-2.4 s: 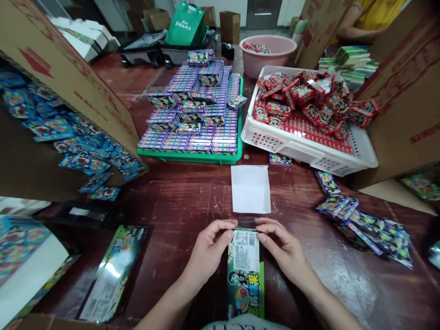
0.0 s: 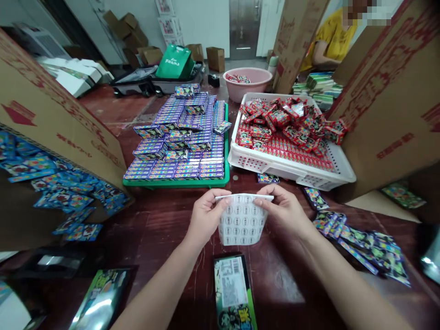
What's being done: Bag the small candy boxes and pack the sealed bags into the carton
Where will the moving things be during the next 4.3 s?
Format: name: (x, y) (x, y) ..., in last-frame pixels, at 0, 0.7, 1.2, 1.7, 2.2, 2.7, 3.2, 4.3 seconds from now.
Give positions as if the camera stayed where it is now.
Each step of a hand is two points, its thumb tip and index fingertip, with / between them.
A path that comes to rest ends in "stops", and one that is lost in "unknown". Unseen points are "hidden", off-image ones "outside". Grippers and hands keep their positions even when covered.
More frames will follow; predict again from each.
green and black printed candy bag: (234, 293) (234, 293) (234, 293) outside outside (262, 306) outside outside
small blue candy box: hidden hidden hidden hidden hidden (285, 214) (277, 202) (273, 258)
left hand: (231, 199)/(230, 197) (231, 193)/(230, 199) (223, 239)/(221, 229) (231, 280)/(233, 275) (226, 283)/(218, 271) (245, 329)/(232, 288) (252, 305)/(243, 272) (265, 277)/(261, 246)
right hand: (256, 201)/(258, 200) (259, 190)/(257, 183) (267, 224)/(266, 199) (241, 278)/(237, 232) (249, 277)/(244, 241) (289, 281)/(306, 245) (278, 206)/(288, 184) (285, 259)/(294, 216)

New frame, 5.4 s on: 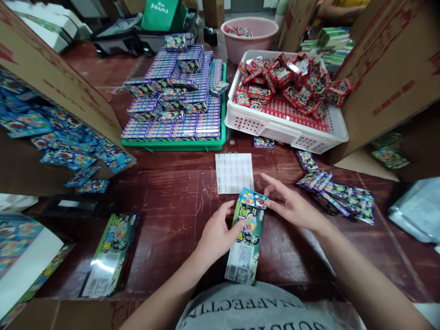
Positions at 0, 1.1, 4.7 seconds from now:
green and black printed candy bag: (246, 238) (219, 246) hidden
stack of empty printed bags: (417, 211) hidden (341, 244)
left hand: (244, 221)/(237, 201) (221, 218)/(220, 210) unknown
right hand: (268, 202)/(264, 175) (252, 218)/(262, 184) (348, 240)/(363, 192)

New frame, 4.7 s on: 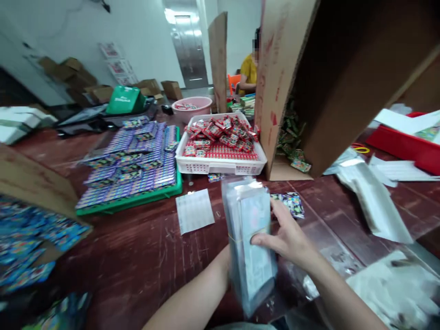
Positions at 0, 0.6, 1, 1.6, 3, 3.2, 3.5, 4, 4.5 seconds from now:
stack of empty printed bags: (249, 243) (214, 252) (224, 258) (242, 269) (257, 286) (234, 278) (195, 263) (150, 246) (144, 241)
right hand: (254, 238)/(260, 201) (218, 236)/(222, 238) (284, 202)/(284, 205) (335, 211)/(338, 214) (303, 196)/(300, 197) (434, 207)/(425, 206) (425, 257)/outside unknown

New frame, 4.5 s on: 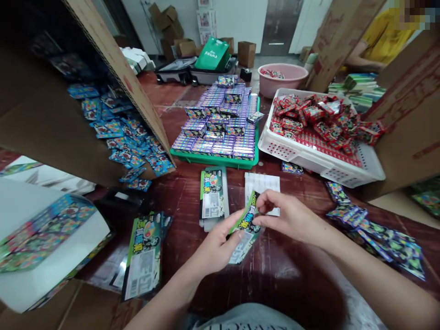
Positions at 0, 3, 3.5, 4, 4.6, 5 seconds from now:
green and black printed candy bag: (245, 229) (277, 240) stops
small blue candy box: hidden hidden hidden (294, 200) (345, 254) (346, 265)
small purple candy box: hidden hidden (343, 209) (353, 230) (385, 283) (366, 275)

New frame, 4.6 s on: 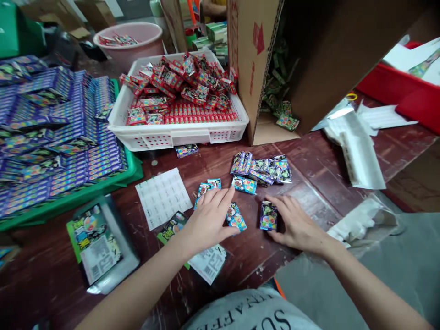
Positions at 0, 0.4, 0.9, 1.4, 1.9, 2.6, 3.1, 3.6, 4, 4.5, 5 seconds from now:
green and black printed candy bag: (196, 249) (196, 249) (196, 249) (198, 259) (203, 263) (206, 259) (209, 249) (209, 235) stops
small blue candy box: (235, 218) (243, 224) (239, 228) (242, 229) (239, 254) hidden hidden hidden hidden hidden hidden
small purple candy box: (269, 215) (256, 221) (257, 224) (257, 230) (250, 252) (242, 249) (242, 245) hidden hidden hidden hidden
left hand: (240, 230)/(237, 193) (243, 236)/(245, 200) (242, 251)/(239, 208) (203, 274)/(218, 241) (212, 284)/(221, 239) (212, 287)/(222, 235) (214, 269)/(223, 227) (201, 178)/(211, 157) (194, 101)/(214, 71) (191, 92)/(200, 83) (197, 103)/(193, 92)
right hand: (270, 228)/(263, 198) (262, 236)/(251, 200) (264, 238)/(255, 201) (250, 243)/(243, 220) (247, 272)/(232, 243) (255, 259)/(236, 231) (250, 263)/(238, 231) unknown

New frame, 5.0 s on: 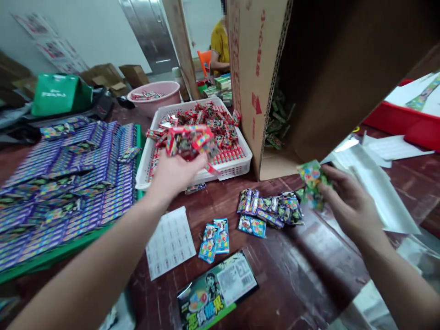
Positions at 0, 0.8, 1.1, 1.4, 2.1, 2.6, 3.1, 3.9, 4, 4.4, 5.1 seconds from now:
green and black printed candy bag: (217, 291) (217, 291) (217, 291) (217, 291) (223, 287) (219, 295) (228, 308) (224, 313) (222, 315) (205, 320) (178, 310)
small red candy box: (192, 143) (216, 252) stops
small red candy box: hidden (213, 188) (225, 207) (218, 207) stops
small red candy box: hidden hidden hidden (287, 291) (284, 289) (267, 298) (267, 298) hidden hidden hidden hidden
small green candy box: (313, 183) (295, 277) (301, 279) (314, 272) (304, 293) (287, 305) (281, 299) (263, 297) (261, 293) (245, 290) (172, 267)
left hand: (207, 155)/(204, 144) (216, 201)/(206, 181) (228, 229)/(232, 223) (283, 317)/(292, 314) (260, 313)/(249, 262) (240, 326)/(236, 293) outside/(239, 282) outside/(234, 283) outside/(231, 283) outside/(210, 285) (192, 321)/(145, 291)
right hand: (317, 186)/(320, 169) (300, 284)/(294, 253) (306, 309)/(299, 256) (307, 282)/(312, 255) (300, 319)/(280, 267) (278, 322)/(265, 279) (275, 327)/(255, 279) (279, 314)/(254, 281) (278, 310)/(254, 278) (263, 308)/(240, 277) (197, 289)/(181, 255)

